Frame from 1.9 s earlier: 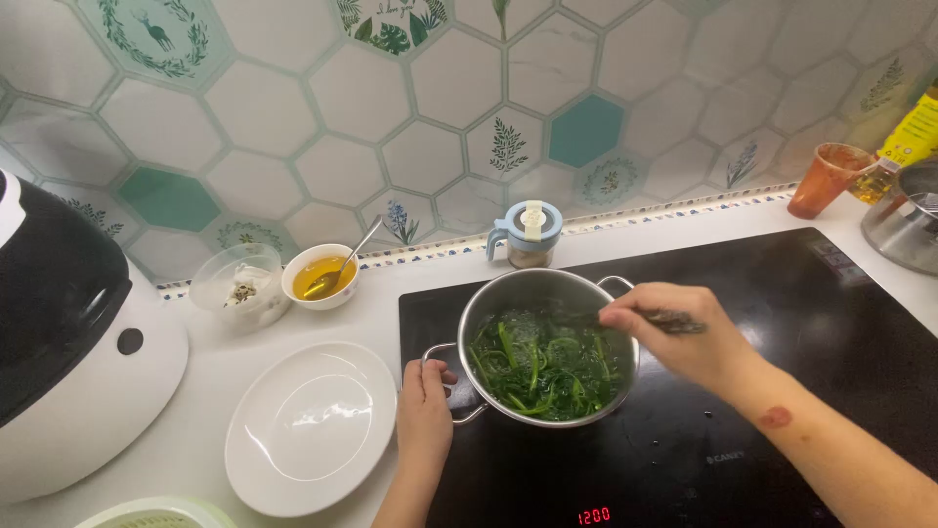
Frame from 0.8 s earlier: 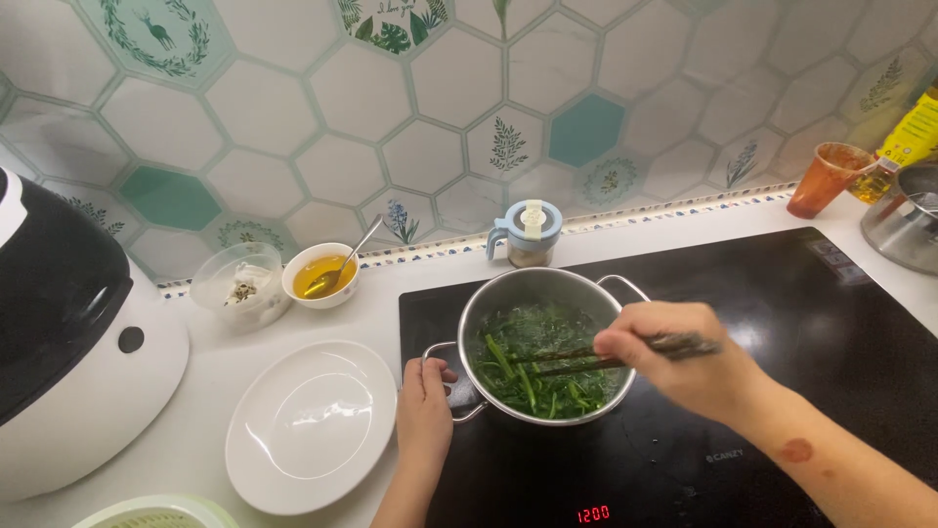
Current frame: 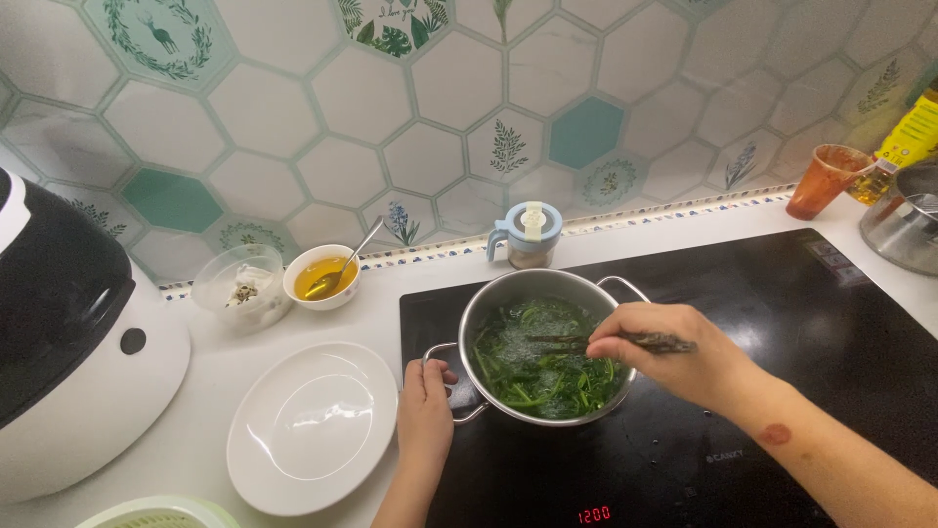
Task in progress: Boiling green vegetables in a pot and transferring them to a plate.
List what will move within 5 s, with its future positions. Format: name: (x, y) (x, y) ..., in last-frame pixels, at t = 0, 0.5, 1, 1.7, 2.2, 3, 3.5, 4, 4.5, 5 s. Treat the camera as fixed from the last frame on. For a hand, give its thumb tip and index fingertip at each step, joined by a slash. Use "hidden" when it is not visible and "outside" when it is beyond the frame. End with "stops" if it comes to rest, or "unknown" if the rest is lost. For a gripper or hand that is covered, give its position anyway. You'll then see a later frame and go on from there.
pair of dark chopsticks: (604, 345) (601, 355) (628, 318) (611, 329) (629, 349) (646, 329) (600, 335) (661, 292) (608, 335) (610, 341)
right hand: (598, 352)/(597, 343) (592, 354)/(589, 351) (612, 291)/(618, 308) (596, 295)/(594, 320) (619, 363)/(615, 350) (632, 315)/(626, 319) (593, 325)/(589, 326) (660, 250)/(653, 272) (602, 314)/(593, 325) (606, 344)/(603, 339)

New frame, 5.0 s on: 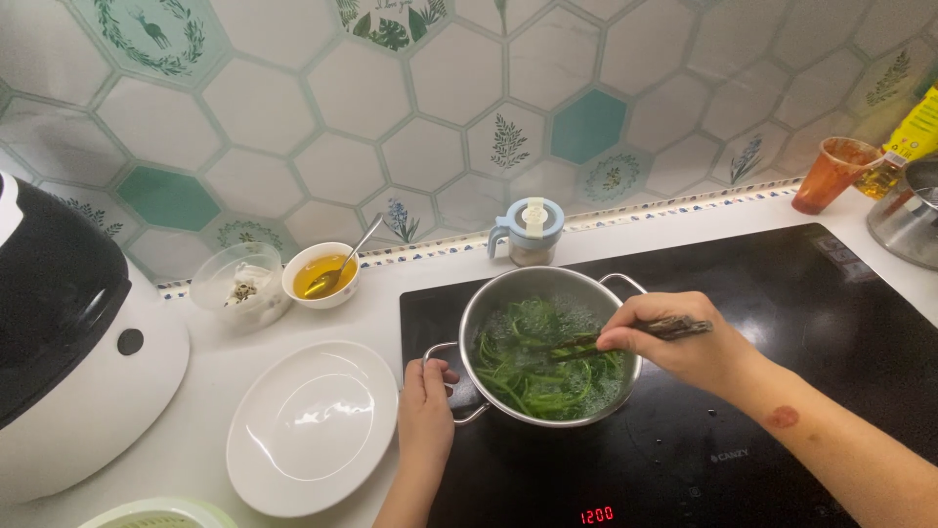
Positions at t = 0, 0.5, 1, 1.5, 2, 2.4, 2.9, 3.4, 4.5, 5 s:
pair of dark chopsticks: (613, 340) (615, 355) (646, 327) (679, 312) (654, 341) (625, 329) (652, 357) (674, 307) (644, 343) (648, 341)
left hand: (431, 363)/(445, 369) (429, 363)/(444, 369) (429, 363)/(444, 370) (429, 363)/(444, 369) (430, 364)/(444, 371) (433, 364)/(446, 372) (429, 365)/(443, 370) (430, 363)/(444, 370) (510, 350)/(507, 348) (508, 356)/(504, 355)
right hand: (608, 343)/(606, 339) (615, 352)/(616, 350) (638, 313)/(635, 316) (670, 272)/(662, 293) (647, 287)/(644, 327) (609, 314)/(612, 319) (646, 324)/(642, 344) (688, 263)/(664, 297) (645, 315)/(644, 338) (650, 313)/(643, 337)

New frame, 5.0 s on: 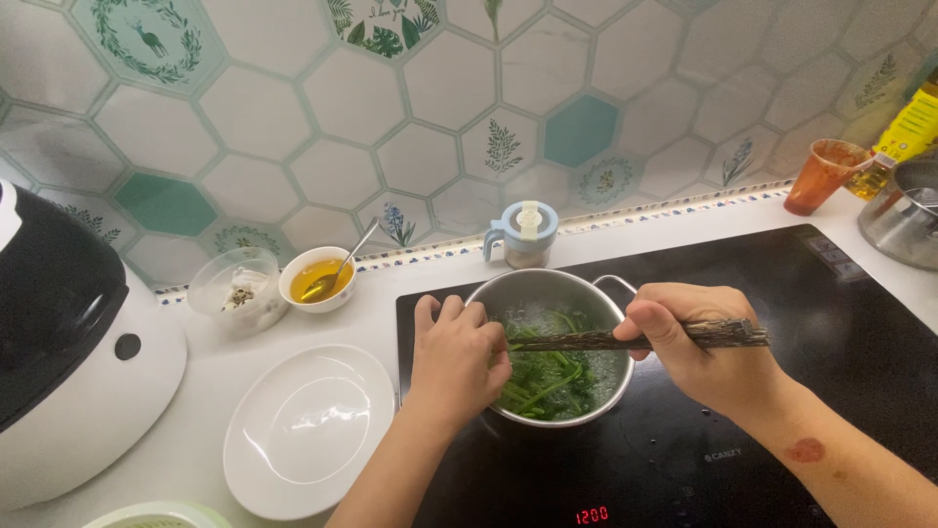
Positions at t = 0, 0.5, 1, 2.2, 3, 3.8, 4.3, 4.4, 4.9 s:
pair of dark chopsticks: (633, 339) (617, 358) (612, 332) (603, 347) (623, 320) (595, 352) (623, 313) (609, 331) (585, 341)
left hand: (498, 356)/(494, 354) (498, 354)/(487, 358) (472, 333)/(448, 316) (423, 360)/(430, 362) stops
right hand: (633, 310)/(628, 335) (613, 331)/(611, 351) (592, 323)/(603, 332) (599, 327)/(586, 338) (627, 321)/(621, 315) (598, 328)/(588, 340) (612, 297)/(616, 299) (592, 324)/(599, 324) (574, 326)/(574, 330)

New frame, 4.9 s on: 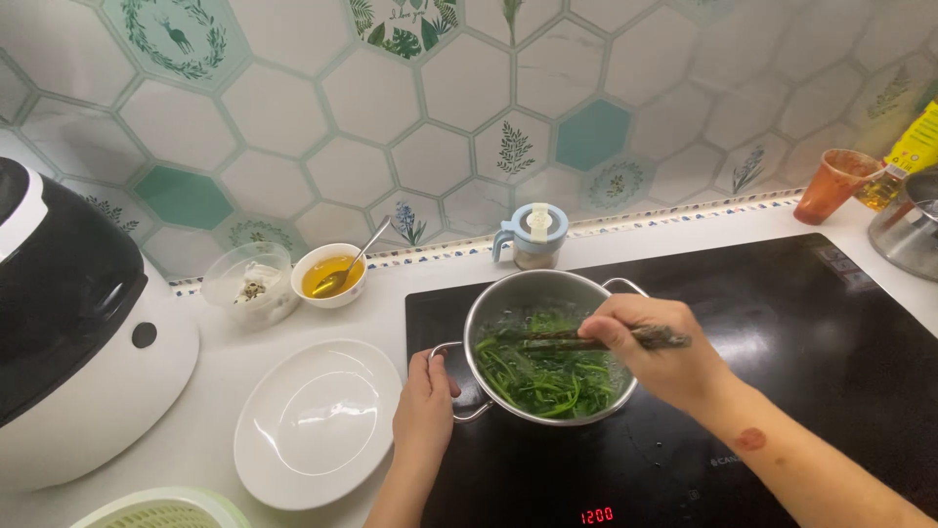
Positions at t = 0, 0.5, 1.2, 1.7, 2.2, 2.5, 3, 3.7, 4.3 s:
pair of dark chopsticks: (601, 340) (656, 306) (623, 361) (643, 331) (652, 311) (661, 306) (666, 329) (644, 349) (669, 321)
green leafy vegetables: (545, 368) (544, 363) (547, 365) (539, 371) (542, 348) (544, 350) (553, 357) (546, 362) (555, 363)
right hand: (590, 325)/(589, 329) (650, 303)/(641, 299) (617, 325)/(622, 355) (707, 265)/(670, 312) (738, 254)/(693, 296) (736, 253)/(686, 296) (655, 296)/(651, 319) (625, 328)/(642, 347) (647, 299)/(670, 323)

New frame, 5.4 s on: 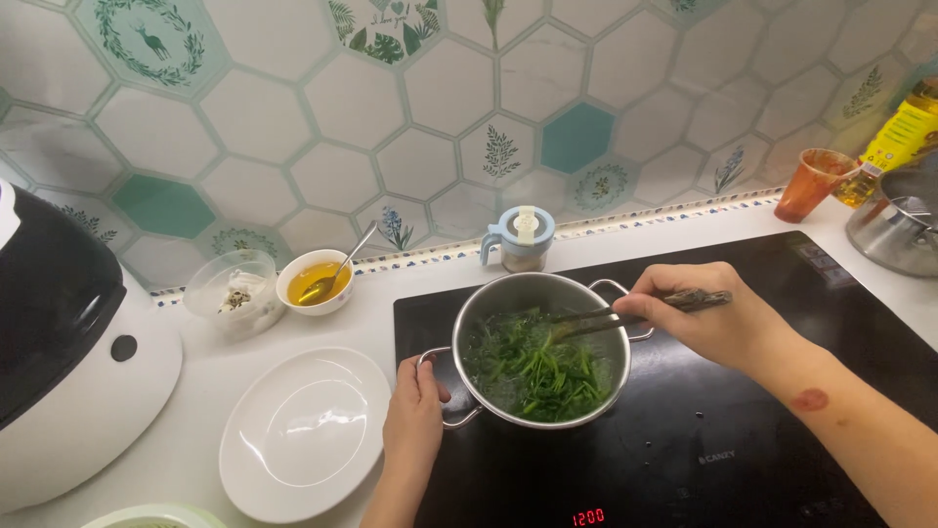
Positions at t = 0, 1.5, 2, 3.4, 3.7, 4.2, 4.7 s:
pair of dark chopsticks: (633, 314) (650, 328) (655, 310) (633, 339) (592, 367) (588, 353) (612, 344)
right hand: (629, 303)/(628, 308) (651, 286)/(646, 314) (649, 270)/(649, 291) (627, 315)/(619, 321) (585, 349)/(581, 362) (579, 343)/(586, 351) (598, 316)/(589, 322)

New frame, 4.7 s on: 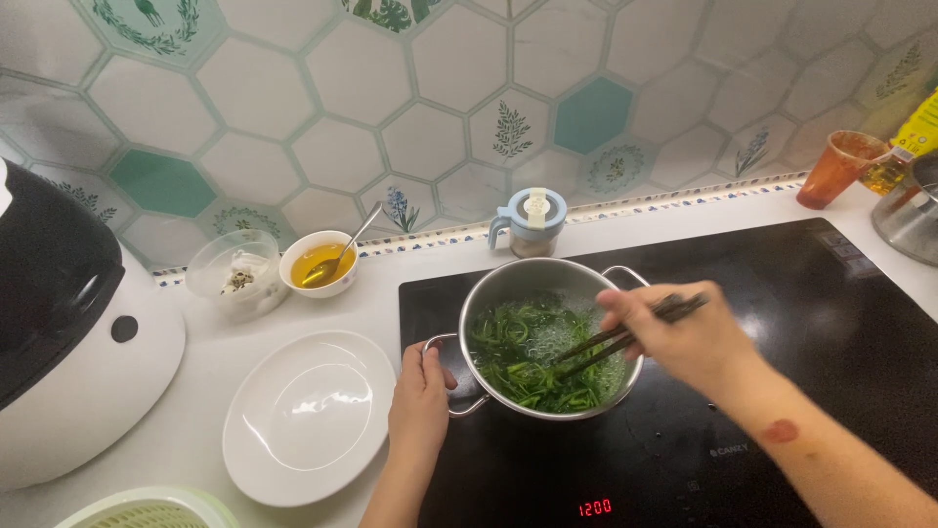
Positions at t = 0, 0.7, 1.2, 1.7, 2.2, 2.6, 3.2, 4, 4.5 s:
pair of dark chopsticks: (626, 334) (663, 331) (621, 357) (628, 315) (644, 317) (598, 351) (619, 335) (672, 320) (635, 344)
right hand: (612, 305)/(602, 312) (645, 304)/(644, 318) (623, 370)/(623, 355) (625, 311)/(619, 304) (647, 287)/(635, 297) (586, 349)/(583, 350) (604, 318)/(601, 326) (657, 298)/(665, 314) (635, 313)/(623, 333)

